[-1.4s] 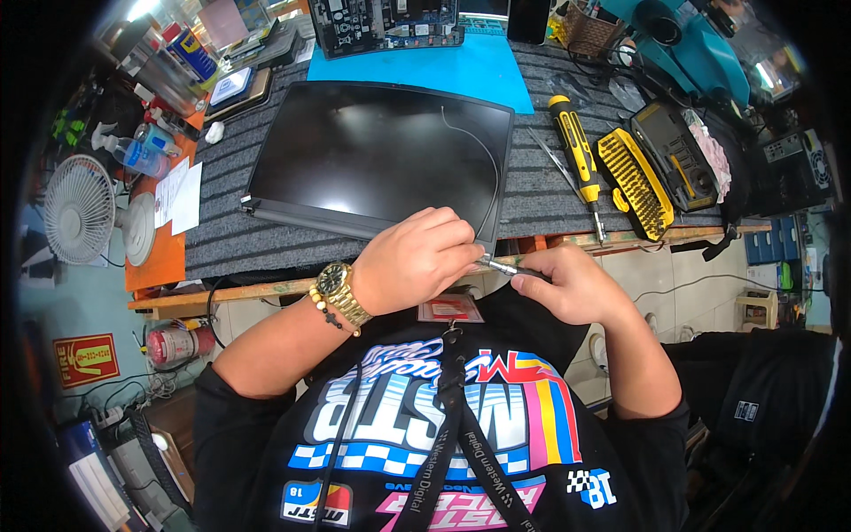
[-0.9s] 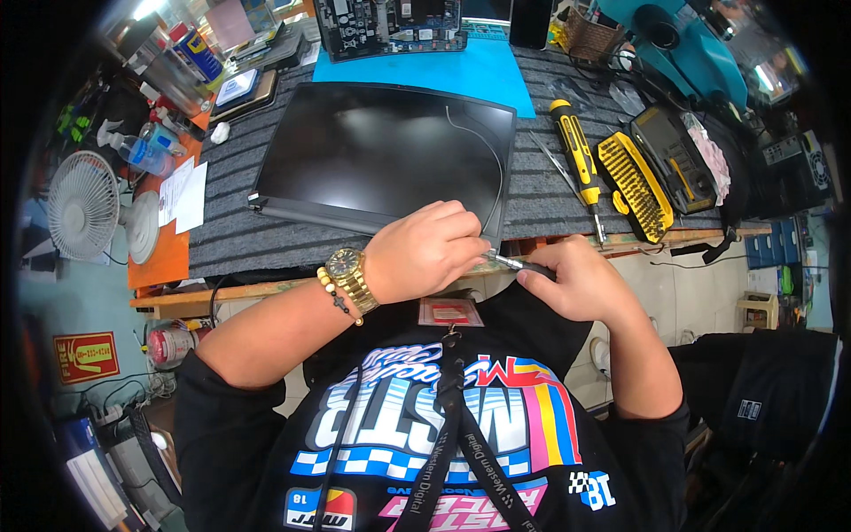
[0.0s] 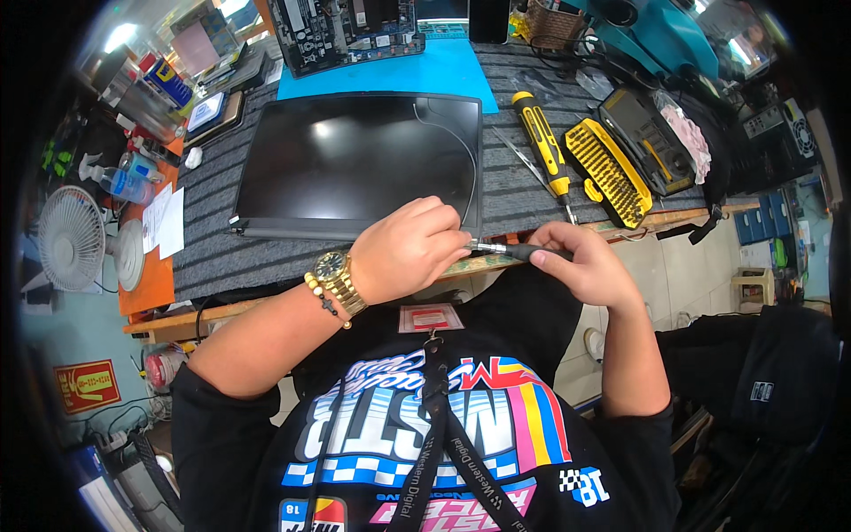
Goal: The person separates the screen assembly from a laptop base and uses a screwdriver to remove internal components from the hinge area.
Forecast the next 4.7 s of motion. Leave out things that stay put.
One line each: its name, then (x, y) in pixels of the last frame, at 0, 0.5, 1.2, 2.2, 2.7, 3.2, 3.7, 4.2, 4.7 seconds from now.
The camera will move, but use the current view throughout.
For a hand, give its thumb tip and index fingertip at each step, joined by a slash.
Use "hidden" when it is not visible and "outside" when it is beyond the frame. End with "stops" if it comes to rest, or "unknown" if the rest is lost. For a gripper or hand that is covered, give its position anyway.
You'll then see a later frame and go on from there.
black-handled screwdriver with silver shaft: (513, 250) (489, 292) (484, 300) stops
left hand: (457, 256)/(464, 243) (429, 292)/(443, 273) (420, 293)/(437, 279) stops
right hand: (536, 254)/(535, 249) (506, 295)/(507, 313) (492, 304)/(493, 325) (483, 318)/(493, 313) (483, 319)/(497, 312) (485, 311)/(494, 322) (476, 314)/(495, 314) stops

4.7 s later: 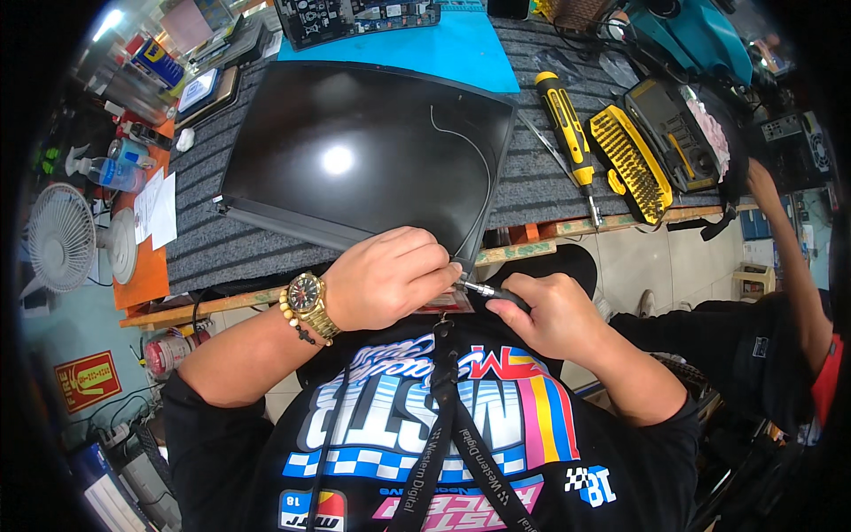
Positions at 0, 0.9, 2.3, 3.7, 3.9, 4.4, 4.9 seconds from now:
black-handled screwdriver with silver shaft: (500, 294) (502, 295) (507, 285) (529, 268) (494, 280) (503, 251) hidden
left hand: (434, 288)/(455, 269) (440, 283)/(460, 267) (447, 279)/(456, 262) (450, 275)/(451, 254) (432, 273)/(432, 256) (444, 268)/(443, 253) (447, 268)/(443, 254)
right hand: (489, 310)/(513, 303) (489, 309)/(517, 301) (505, 291)/(503, 283) (504, 278)/(506, 264) (470, 280)/(477, 264) (480, 255)/(490, 252) (481, 284)/(484, 278)

